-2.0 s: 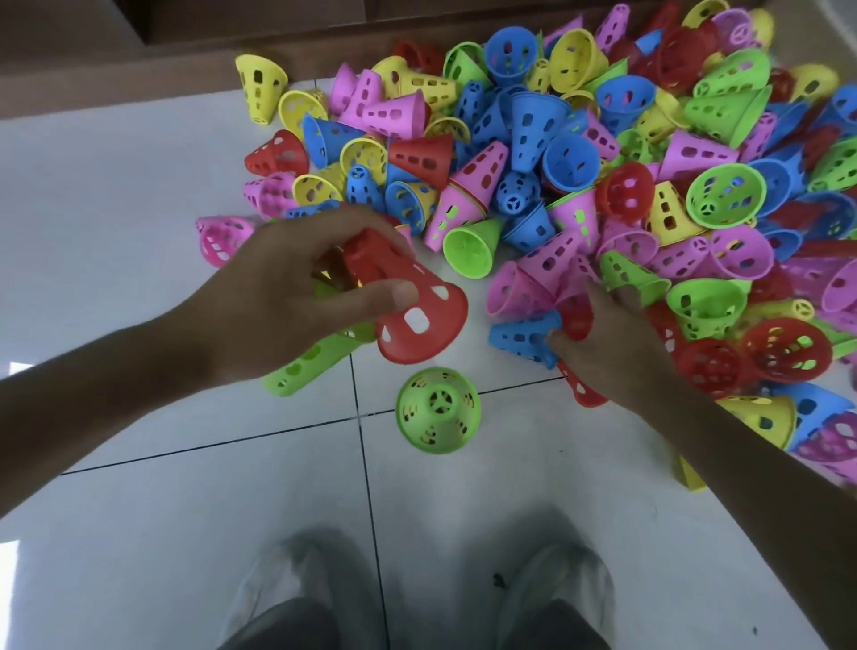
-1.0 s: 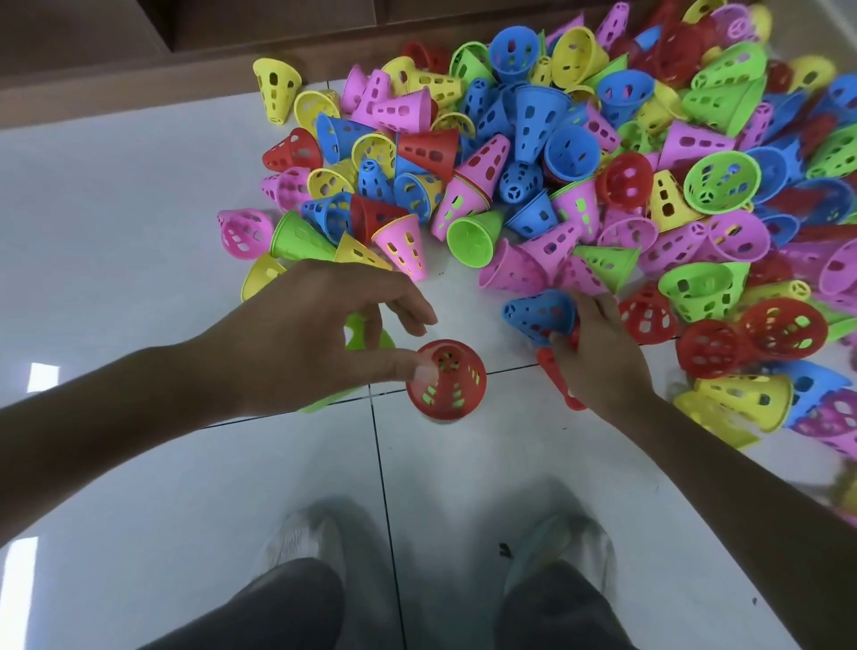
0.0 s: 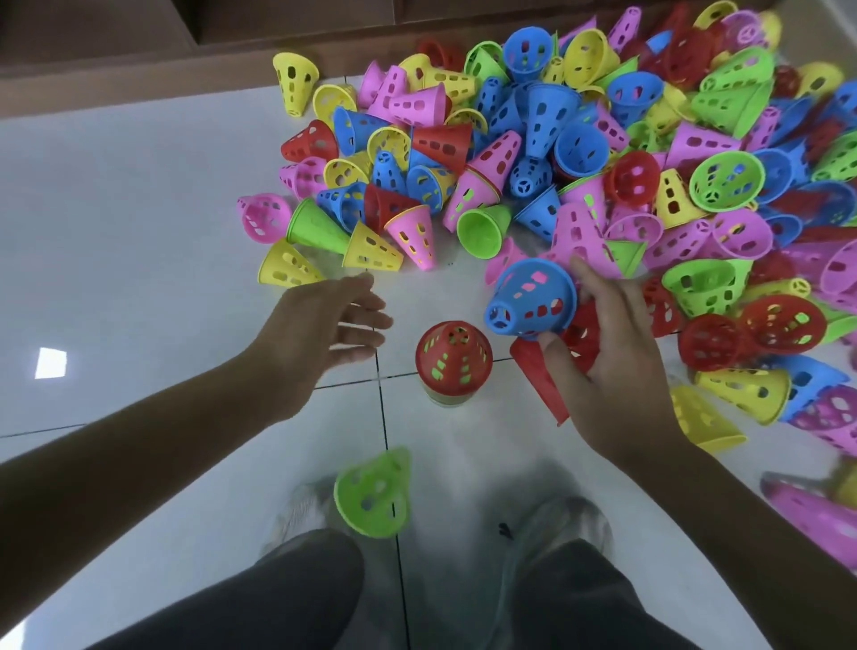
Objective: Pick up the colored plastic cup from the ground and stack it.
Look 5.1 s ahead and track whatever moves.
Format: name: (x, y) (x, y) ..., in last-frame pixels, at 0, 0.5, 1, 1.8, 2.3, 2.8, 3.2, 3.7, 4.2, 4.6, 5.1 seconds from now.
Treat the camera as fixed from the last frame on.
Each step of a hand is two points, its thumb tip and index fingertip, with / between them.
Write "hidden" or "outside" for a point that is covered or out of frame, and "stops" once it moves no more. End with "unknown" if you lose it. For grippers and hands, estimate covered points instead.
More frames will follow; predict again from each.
green perforated cup: (375, 493) (375, 493) (480, 587) (446, 429) (439, 355) (449, 396) (449, 396) (449, 396) hidden hidden hidden
blue perforated cup: (532, 299) (531, 319) (553, 344) (585, 404) (575, 385) (552, 357) (530, 315) (447, 328) (422, 375) stops
pink perforated cup: (578, 241) (573, 256) (601, 273) (646, 327) (643, 303) (622, 264) (600, 210) (589, 266) (551, 262) (497, 262) (458, 308)
red perforated cup: (583, 332) (582, 347) (605, 365) (632, 422) (629, 406) (614, 381) (599, 344) (559, 356) (522, 365) (473, 392) (544, 398)
red perforated cup: (541, 375) (539, 390) (558, 412) (563, 460) (557, 445) (542, 427) (532, 406) (529, 431) (513, 443) (492, 461) (543, 494)
left hand: (374, 285)/(383, 312) (444, 525)/(429, 455) (469, 582)/(473, 547) (405, 372)/(416, 321) (465, 367)/(451, 309) (499, 380)/(474, 282) (511, 339)/(502, 246) (444, 315)/(455, 286) (433, 305)/(453, 267) (467, 272)/(491, 256) (451, 309)/(442, 272)
right hand: (547, 335)/(572, 265) (551, 349)/(576, 280) (573, 363)/(601, 290) (589, 411)/(644, 342) (583, 393)/(640, 319) (568, 371)/(624, 285) (545, 337)/(606, 243) (538, 371)/(594, 280) (509, 393)/(553, 288) (466, 431)/(483, 306) (521, 433)/(565, 336)

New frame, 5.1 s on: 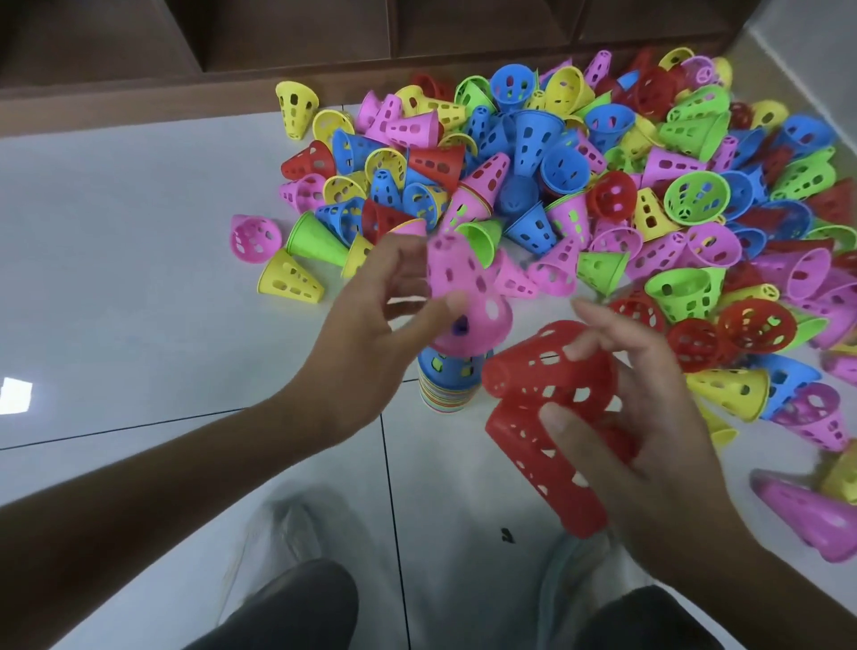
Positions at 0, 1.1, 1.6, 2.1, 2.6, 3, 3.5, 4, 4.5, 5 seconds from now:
pink perforated cup: (466, 295) (466, 365) hidden hidden hidden hidden hidden hidden hidden hidden
red perforated cup: (552, 371) (464, 296) (459, 340) (454, 347) hidden hidden hidden hidden hidden hidden
red perforated cup: (556, 462) (593, 365) (553, 301) (505, 250) (458, 339) (457, 329) (461, 314) stops
left hand: (459, 296)/(449, 264) (471, 276)/(475, 256) (479, 353)/(478, 296) (444, 363)/(432, 299) (421, 357)/(413, 295) (396, 325)/(393, 285) (374, 287)/(367, 270) (370, 280)/(356, 216) (370, 287)/(357, 230) (362, 277)/(350, 220)
right hand: (532, 406)/(569, 310) (591, 312)/(567, 263) (560, 268)/(551, 214) (495, 213)/(517, 148) (445, 364)/(443, 296) (443, 361)/(450, 295) (496, 306)/(485, 274) (520, 280)/(553, 211) (519, 269)/(545, 201) (517, 258)/(516, 209)

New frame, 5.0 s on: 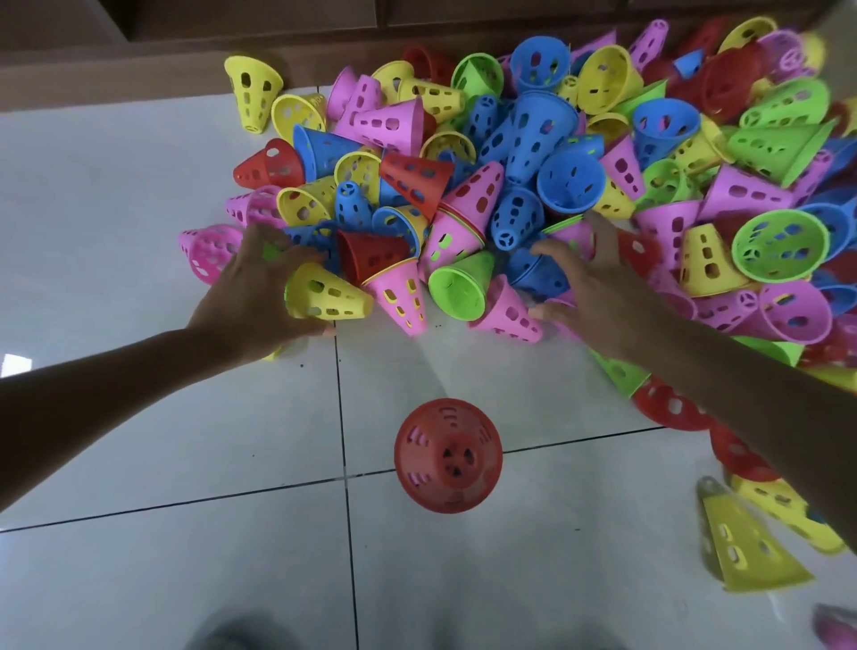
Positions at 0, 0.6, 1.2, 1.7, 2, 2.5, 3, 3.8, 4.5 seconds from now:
yellow perforated cup: (325, 295) (331, 292) (323, 268) (342, 248) (272, 291) hidden hidden (194, 494) (259, 513)
green perforated cup: hidden hidden (336, 323) (361, 342) (350, 411) outside outside (245, 636) (298, 640)
blue perforated cup: (312, 241) (318, 239) (310, 230) (379, 220) (370, 243) (375, 365) (343, 392) (342, 345) (377, 389)
nested blue perforated cups: (538, 272) (537, 270) (549, 259) (583, 252) (682, 249) outside hidden (720, 393) (724, 428)
pink perforated cup: (562, 315) (568, 322) (588, 310) (588, 326) (656, 364) (843, 525) (771, 455) (599, 519) (653, 551)
nested pink and green cups: (570, 236) (568, 241) (581, 260) (598, 287) (614, 312) (810, 446) (672, 322) (493, 447) (532, 474)
red perforated cup: (636, 251) (632, 250) (641, 274) (652, 299) (610, 378) (621, 525) (510, 457) (352, 524) (430, 568)
left hand: (331, 332)/(317, 258) (340, 332)/(321, 259) (360, 311)/(324, 279) (380, 291)/(376, 264) (328, 297)/(376, 272) (160, 616)/(334, 394) outside/(307, 411) (249, 463)/(336, 448) (302, 526)/(342, 454)
right hand: (532, 313)/(534, 248) (539, 310)/(542, 258) (555, 294)/(571, 262) (576, 297)/(598, 282) (721, 322)/(666, 288) outside unknown

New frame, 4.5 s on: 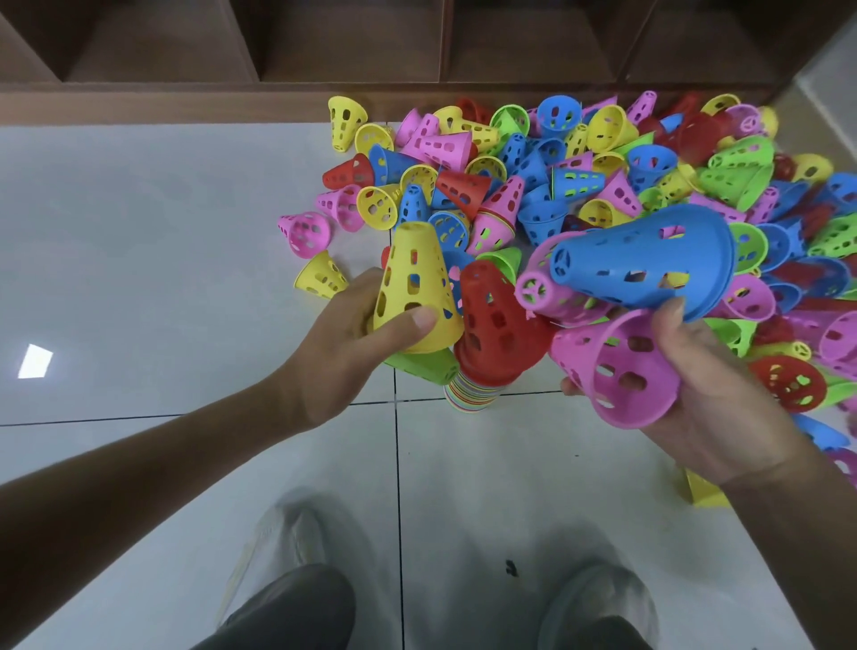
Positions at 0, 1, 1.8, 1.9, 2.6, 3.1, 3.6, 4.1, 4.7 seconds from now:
yellow perforated cup: (416, 288) (374, 212) (428, 338) (424, 330) (433, 314) (433, 311) (439, 319) (428, 284) (499, 328)
green perforated cup: (426, 363) (402, 323) (436, 424) (433, 419) (474, 366) (458, 388) (430, 393) (401, 369) (437, 371)
blue perforated cup: (457, 275) (466, 254) (517, 433) (511, 421) (538, 357) (517, 330) (499, 348) stops
nested blue perforated cups: (648, 263) (667, 276) (699, 336) (714, 352) (672, 438) (675, 390) (646, 338) (693, 334) (693, 323)
pink perforated cup: (619, 366) (630, 366) (662, 445) (663, 452) (633, 522) (628, 479) (608, 431) (635, 422) (638, 407)
nested pink and green cups: (552, 285) (576, 289) hidden hidden (579, 431) (575, 382) (552, 332) (584, 333) (588, 321)
left hand: (430, 310)/(433, 311) (398, 219)/(437, 217) (435, 300)/(486, 354) (423, 294)/(475, 344) (410, 266)/(493, 306) (454, 293)/(487, 313) (481, 337)/(476, 347) (454, 302)/(444, 290) (524, 355)/(487, 293)
right hand: (658, 294)/(576, 287) (659, 313)/(617, 278) (692, 404)/(675, 340) (699, 417)/(680, 359) (668, 492)/(642, 417) (657, 446)/(653, 393) (631, 389)/(616, 349) (687, 380)/(641, 326) (694, 362)/(645, 316)

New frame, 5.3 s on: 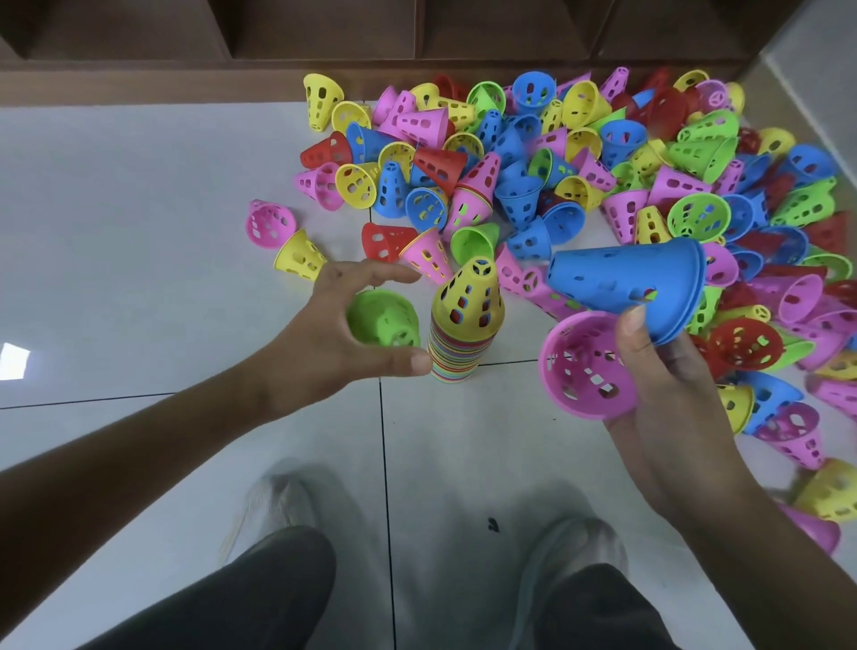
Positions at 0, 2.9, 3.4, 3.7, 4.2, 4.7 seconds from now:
green perforated cup: (383, 322) (452, 335) (452, 335) (452, 335) hidden hidden
nested blue perforated cups: (632, 285) hidden hidden hidden (601, 166) (598, 163)
pink perforated cup: (589, 365) hidden hidden hidden (483, 299) (483, 299)
nested pink and green cups: (542, 287) hidden hidden hidden (513, 213) (519, 159)

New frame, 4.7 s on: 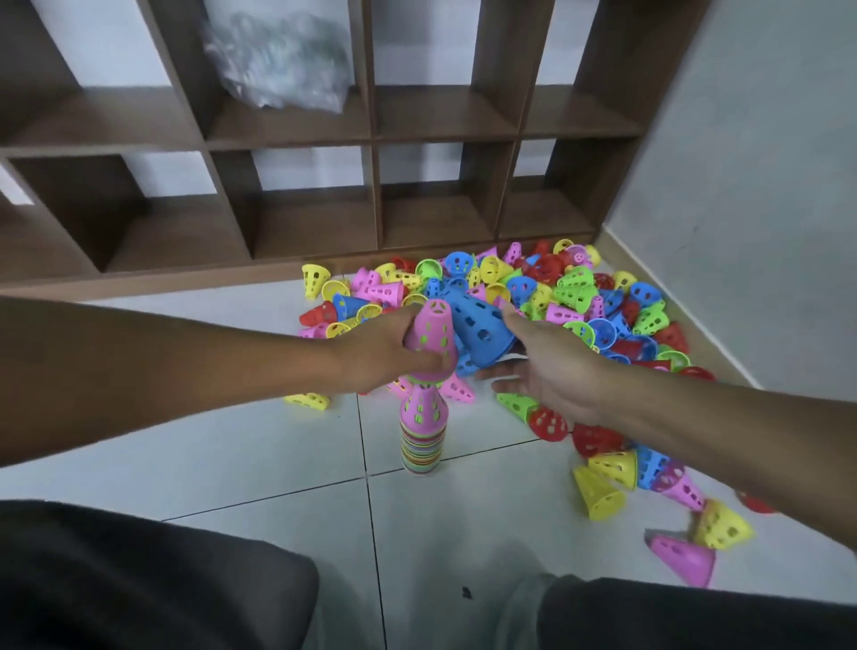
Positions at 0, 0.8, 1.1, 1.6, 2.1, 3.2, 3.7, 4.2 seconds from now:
nested blue perforated cups: (475, 330) (498, 360) (472, 352) (427, 372) (441, 372) (426, 414) stops
nested pink and green cups: (430, 338) (427, 386) (424, 414) (424, 414) (424, 414) hidden hidden hidden
yellow perforated cup: (308, 401) (308, 401) (308, 401) (308, 401) (308, 401) (308, 401) (309, 393) (333, 363)
left hand: (449, 359)/(447, 330) (444, 400)/(419, 376) (466, 400)/(453, 340) (422, 387)/(423, 362) (435, 376)/(438, 346) (324, 402)/(328, 349) (304, 414)/(311, 386) (340, 377)/(326, 373)
right hand: (503, 307)/(476, 337) (525, 357)/(514, 376) (498, 346)/(483, 363) (470, 382)/(471, 399) (502, 420)/(507, 428) (503, 411)/(519, 384) (505, 421)/(518, 375) (500, 420)/(519, 377)

